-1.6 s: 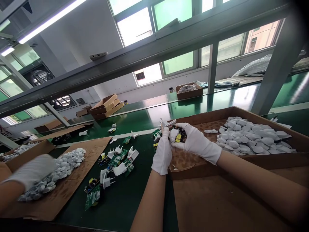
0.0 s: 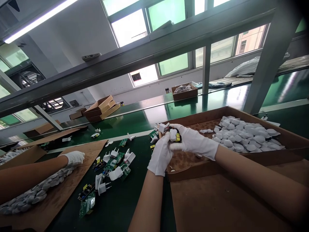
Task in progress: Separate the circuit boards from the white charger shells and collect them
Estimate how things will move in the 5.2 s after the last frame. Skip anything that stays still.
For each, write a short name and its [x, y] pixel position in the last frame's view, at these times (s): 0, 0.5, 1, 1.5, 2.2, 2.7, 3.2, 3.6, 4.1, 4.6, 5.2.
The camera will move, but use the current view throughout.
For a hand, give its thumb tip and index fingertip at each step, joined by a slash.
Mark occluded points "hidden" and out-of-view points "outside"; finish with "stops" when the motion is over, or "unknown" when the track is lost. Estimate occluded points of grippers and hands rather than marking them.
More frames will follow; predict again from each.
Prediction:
green circuit board with white plug: [171, 133] [170, 129] [171, 130] [171, 131] [169, 135] [166, 133] [170, 135] [172, 139] [165, 127] [151, 126] [136, 125]
left hand: [171, 132]/[172, 132] [170, 131]/[172, 132] [171, 132]/[171, 132] [167, 128]/[172, 129] [169, 131]/[175, 131] [173, 134]/[176, 140] [166, 129]/[173, 129] [169, 133]/[173, 129] [148, 131]/[162, 128] [123, 145]/[133, 136] [133, 140]/[140, 136]
right hand: [169, 147]/[169, 126] [169, 144]/[169, 126] [170, 148]/[168, 125] [168, 142]/[170, 126] [169, 144]/[170, 126] [174, 140]/[171, 128] [169, 142]/[172, 128] [167, 148]/[168, 131] [168, 134]/[171, 121] [154, 123]/[158, 119] [153, 146]/[153, 140]

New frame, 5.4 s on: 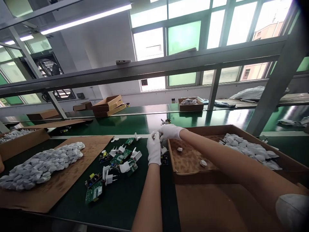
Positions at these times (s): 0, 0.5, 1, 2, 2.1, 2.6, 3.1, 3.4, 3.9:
green circuit board with white plug: [159, 136] [170, 136] [184, 141] [181, 135] [180, 135] [179, 136] [182, 139] [183, 135] [188, 136]
left hand: [158, 131]/[157, 131] [166, 130]/[168, 133] [181, 136]/[178, 132] [185, 135]/[184, 134] [188, 137]/[184, 133] [182, 134]/[178, 134] [173, 132]/[176, 135] [178, 133]/[178, 136] [181, 136]/[181, 132]
right hand: [161, 142]/[159, 137] [179, 133]/[176, 128] [185, 137]/[182, 134] [182, 142]/[180, 137] [183, 143]/[180, 137] [186, 137]/[187, 127] [184, 139]/[180, 146] [184, 135]/[178, 141] [182, 143]/[184, 148]

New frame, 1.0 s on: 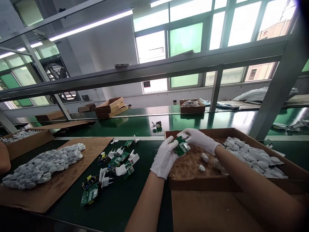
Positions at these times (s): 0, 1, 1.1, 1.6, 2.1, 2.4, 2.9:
green circuit board with white plug: [182, 145] [178, 140] [177, 139] [176, 141] [179, 143] [179, 139] [185, 141]
left hand: [178, 141]/[175, 136] [181, 139]/[181, 139] [185, 141]/[181, 137] [179, 138]/[176, 138] [170, 136]/[173, 139] [174, 137]/[175, 140] [177, 140]/[178, 136]
right hand: [183, 141]/[180, 138] [180, 147]/[178, 142] [180, 147]/[178, 141] [182, 142]/[184, 131] [180, 143]/[177, 151] [180, 140]/[175, 145] [178, 148]/[181, 153]

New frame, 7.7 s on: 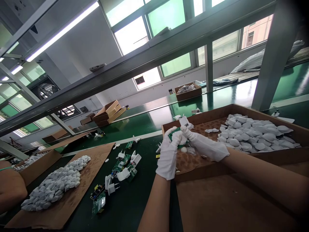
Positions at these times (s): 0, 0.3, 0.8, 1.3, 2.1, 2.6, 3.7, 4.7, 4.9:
green circuit board with white plug: [178, 132] [181, 132] [179, 133] [182, 129] [169, 133] [164, 131] [168, 134] [170, 134] [168, 137]
left hand: [179, 132]/[176, 127] [169, 132]/[177, 126] [190, 139]/[178, 128] unknown

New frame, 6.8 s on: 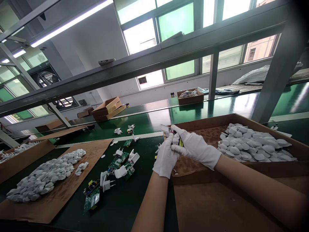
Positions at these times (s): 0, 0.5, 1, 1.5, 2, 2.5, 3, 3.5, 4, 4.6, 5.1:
left hand: [181, 147]/[174, 132] [181, 134]/[181, 133] [174, 132]/[178, 134] [175, 134]/[174, 128] [173, 133]/[175, 129] [181, 151]/[172, 133] [177, 132]/[179, 130] [173, 134]/[176, 132] [181, 134]/[183, 135] [181, 139]/[181, 138] [184, 144]/[184, 137]
right hand: [171, 145]/[172, 125] [174, 146]/[174, 127] [174, 147]/[174, 126] [175, 150]/[171, 128] [172, 152]/[170, 127] [172, 149]/[171, 128] [176, 142]/[175, 125] [174, 143]/[175, 125] [175, 143]/[176, 127] [172, 150]/[175, 128] [172, 153]/[175, 130]

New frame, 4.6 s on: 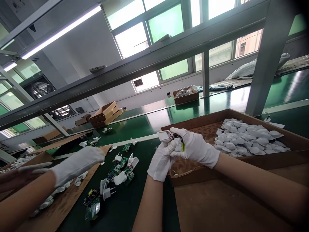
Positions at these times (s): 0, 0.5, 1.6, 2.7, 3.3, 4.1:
green circuit board with white plug: [172, 140] [173, 140] [173, 140] [174, 137] [172, 140] [157, 123]
left hand: [177, 140]/[177, 139] [180, 145]/[179, 137] [173, 135]/[179, 139] [179, 140]/[181, 136] [169, 133]/[173, 133] [150, 138]/[158, 135]
right hand: [170, 152]/[171, 129] [170, 154]/[171, 131] [174, 147]/[172, 130] [171, 149]/[170, 128] [170, 152]/[169, 130] [155, 129]/[155, 124]

